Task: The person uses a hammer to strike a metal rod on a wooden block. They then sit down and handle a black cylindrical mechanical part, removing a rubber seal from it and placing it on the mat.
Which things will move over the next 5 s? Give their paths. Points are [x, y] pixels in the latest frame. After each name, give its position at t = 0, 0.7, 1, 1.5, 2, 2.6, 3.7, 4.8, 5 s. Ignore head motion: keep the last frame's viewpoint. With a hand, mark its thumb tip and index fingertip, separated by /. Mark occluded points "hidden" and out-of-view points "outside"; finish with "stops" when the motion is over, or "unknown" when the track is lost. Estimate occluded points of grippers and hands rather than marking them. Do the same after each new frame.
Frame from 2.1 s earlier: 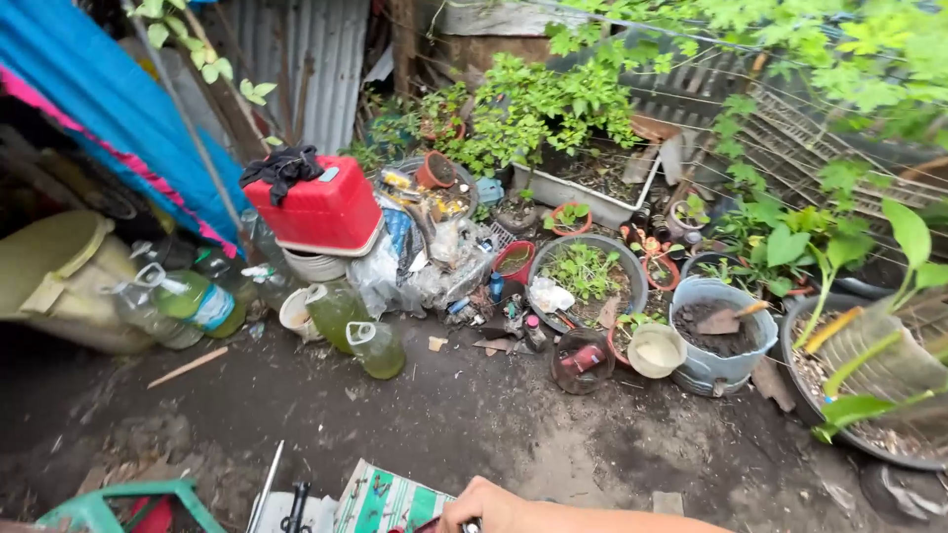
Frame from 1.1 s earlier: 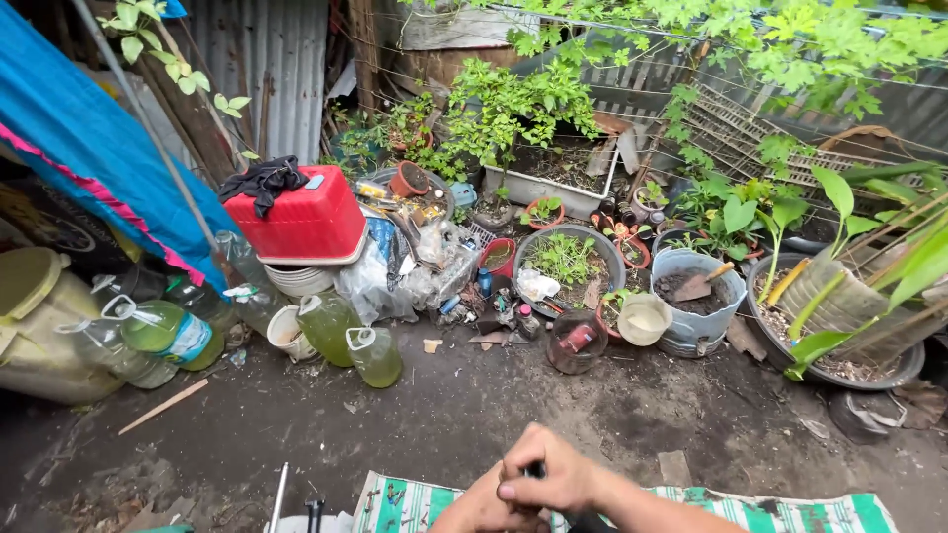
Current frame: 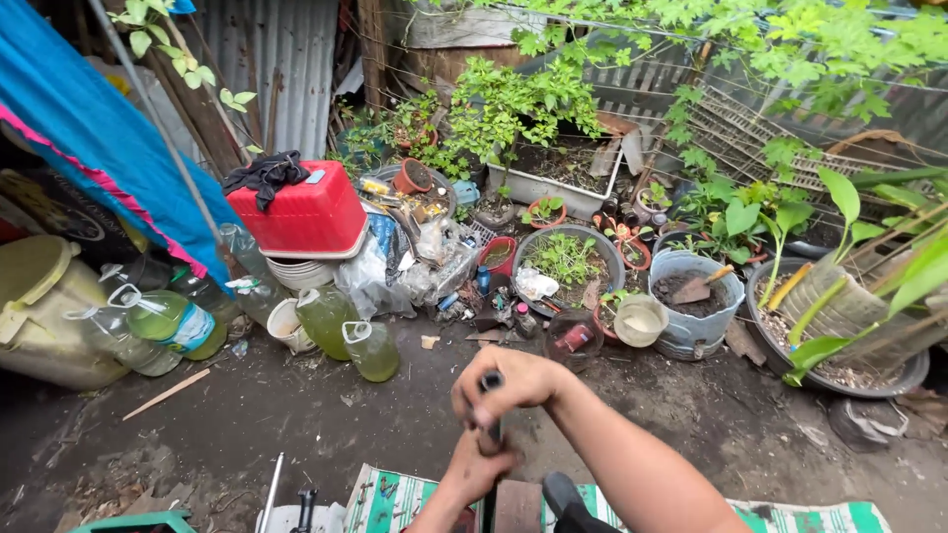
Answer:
long metal fork tube: [490, 432] [485, 467] [470, 442] [470, 431] [459, 426] [461, 438] [458, 437] [458, 452] [452, 444]
left hand: [515, 458]/[506, 461] [506, 487]/[499, 480] [497, 460]/[494, 463] [489, 444]/[488, 454] [482, 432]/[480, 444] [483, 438]/[483, 444] [492, 449]/[486, 455] [485, 470]/[478, 462] [486, 455]/[474, 455]
right hand: [484, 418]/[488, 411] [499, 464]/[509, 450] [434, 408]/[450, 420] [429, 390]/[447, 407] [418, 380]/[437, 393] [418, 384]/[433, 399] [426, 397]/[445, 398] [438, 427]/[451, 416] [416, 412]/[445, 410]

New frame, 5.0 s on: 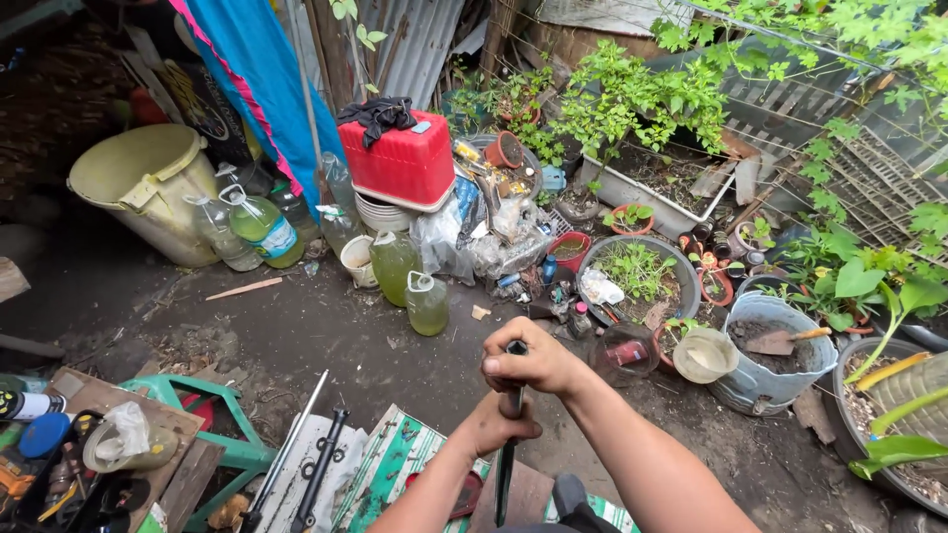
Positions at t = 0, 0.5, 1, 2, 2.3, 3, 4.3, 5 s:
long metal fork tube: [510, 407] [514, 404] [500, 455] [478, 414] [478, 408] [549, 482] [541, 469] [551, 490]
left hand: [533, 429]/[522, 426] [537, 426]/[527, 432] [521, 448]/[520, 442] [496, 384]/[486, 393] [493, 386]/[484, 383] [593, 516]/[583, 495] outside/[588, 501] [565, 493]/[575, 504]
right hand: [492, 365]/[517, 373] [491, 341]/[505, 363] [484, 436]/[499, 447] [605, 499]/[614, 506] [631, 520]/[639, 528] [575, 505]/[586, 485] [580, 517]/[574, 503] outside/[565, 528]

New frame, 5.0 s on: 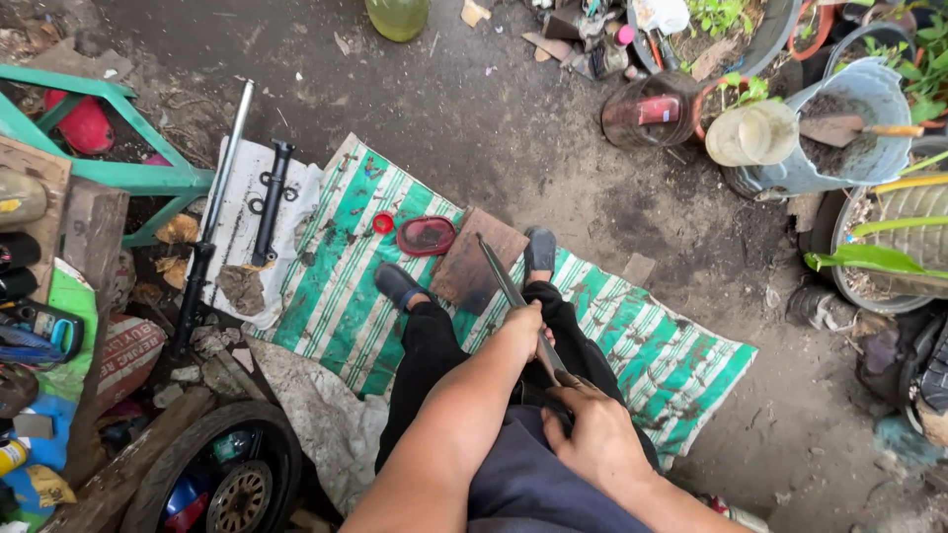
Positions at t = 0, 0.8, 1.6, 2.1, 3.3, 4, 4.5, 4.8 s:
long metal fork tube: [529, 321] [530, 318] [535, 329] [526, 331] [508, 322] [521, 336] [542, 352] [563, 366]
left hand: [536, 303]/[542, 315] [538, 321]/[540, 320] [542, 317]/[540, 319] [536, 320]/[538, 326] [521, 309]/[518, 311] [503, 322]/[502, 309] [552, 367]/[556, 347] [570, 368]/[571, 352]
right hand: [550, 420]/[550, 397] [544, 416]/[543, 405] [556, 429]/[569, 378] [561, 446]/[552, 400] [515, 411]/[504, 397] [542, 455]/[540, 430] [576, 426]/[577, 420] [596, 430]/[598, 419]

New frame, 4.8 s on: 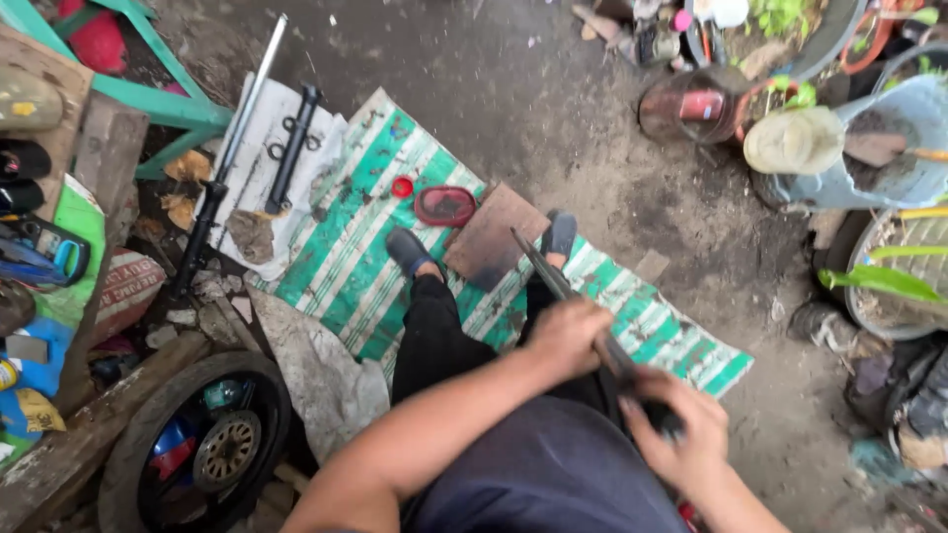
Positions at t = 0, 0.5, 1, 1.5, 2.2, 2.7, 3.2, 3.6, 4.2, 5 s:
long metal fork tube: [592, 329] [624, 333] [637, 351] [622, 353] [650, 341] [613, 378] [595, 383] [614, 411] [614, 375] [700, 451]
left hand: [595, 334]/[600, 318] [531, 321]/[528, 279] [377, 333]/[363, 330] [364, 343]/[353, 337] [334, 399]/[321, 393] [282, 361]/[274, 354] [296, 372]/[287, 365] [291, 383]/[287, 376] [304, 379]/[296, 373] [301, 380]/[293, 375]
right hand: [622, 392]/[627, 382] [659, 391]/[668, 384] [674, 382]/[676, 382] [657, 358]/[654, 352] [662, 341]/[669, 339] [624, 372]/[634, 376] [617, 369]/[623, 385] [639, 418]/[663, 415] [592, 354]/[602, 360] outside

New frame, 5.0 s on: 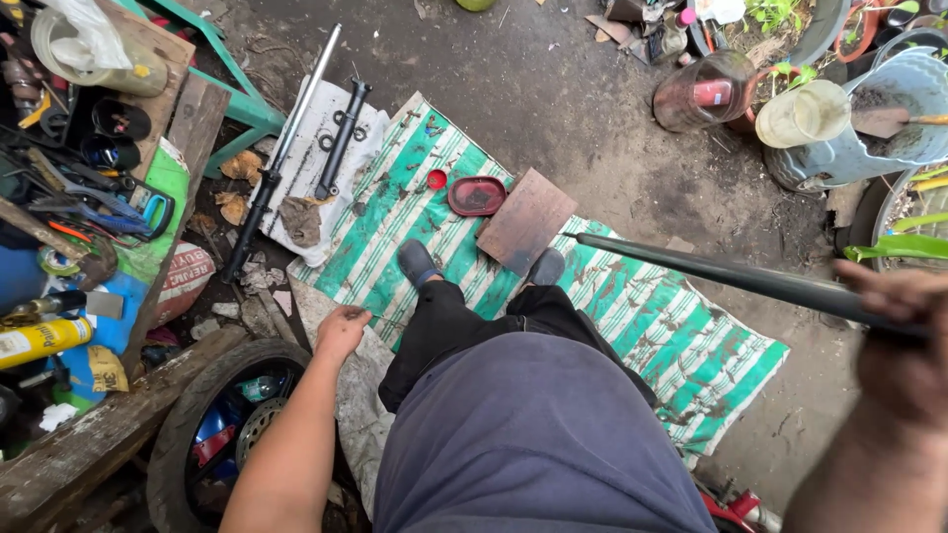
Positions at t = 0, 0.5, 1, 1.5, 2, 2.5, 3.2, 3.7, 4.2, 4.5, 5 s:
long metal fork tube: [748, 278] [705, 239] [667, 245] [628, 228] [739, 265] [645, 231] [689, 228] [648, 221] [684, 239] [906, 295] [729, 217]
left hand: [369, 314]/[359, 314] [369, 310]/[359, 311] [369, 317]/[360, 317] [373, 315]/[364, 316] [373, 312]/[363, 313] [379, 308]/[370, 308] [379, 313]/[370, 314] [383, 311]/[373, 311] [382, 284]/[374, 282] stops
right hand: [934, 317]/[910, 312] [644, 218]/[664, 222] [616, 223]/[628, 230] [615, 223]/[627, 222] [901, 248]/[882, 269] [683, 226]/[712, 226] [648, 205]/[658, 212] [636, 209]/[652, 211] [679, 215]/[681, 223] outside [665, 189]/[679, 190]

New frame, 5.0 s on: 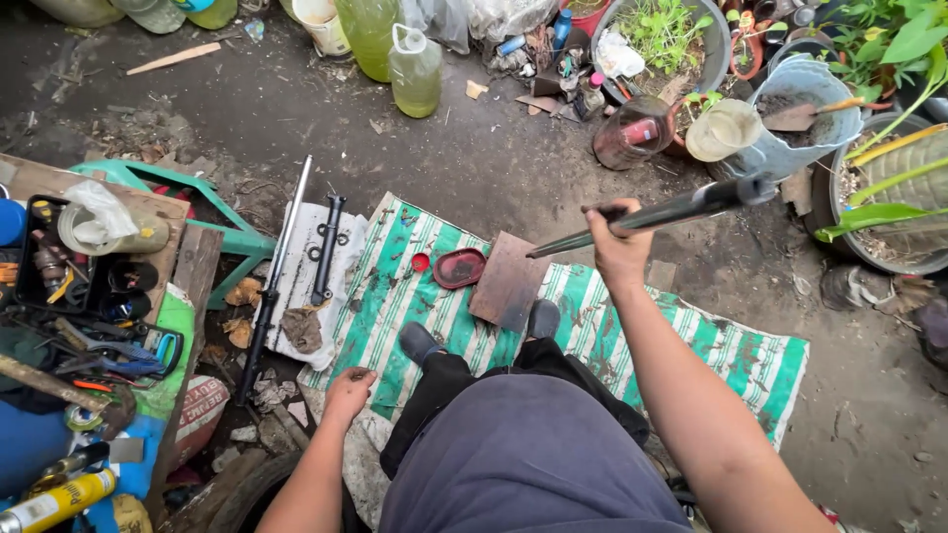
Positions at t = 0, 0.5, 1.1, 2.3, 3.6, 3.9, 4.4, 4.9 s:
long metal fork tube: [644, 221] [590, 220] [565, 255] [553, 297] [553, 324] [543, 316] [538, 294] [536, 291]
left hand: [376, 372]/[367, 374] [377, 377]/[367, 379] [416, 354]/[408, 355] [562, 324]/[565, 322] [552, 320]/[554, 328] [562, 328]/[558, 338] [545, 330]/[545, 329] [542, 324]/[542, 324]
right hand: [587, 214]/[597, 211] [571, 204]/[581, 220] [588, 249]/[595, 234] [568, 336]/[572, 326] [587, 392]/[573, 351] [559, 369]/[556, 345] [550, 348]/[539, 335] [546, 344]/[539, 337]

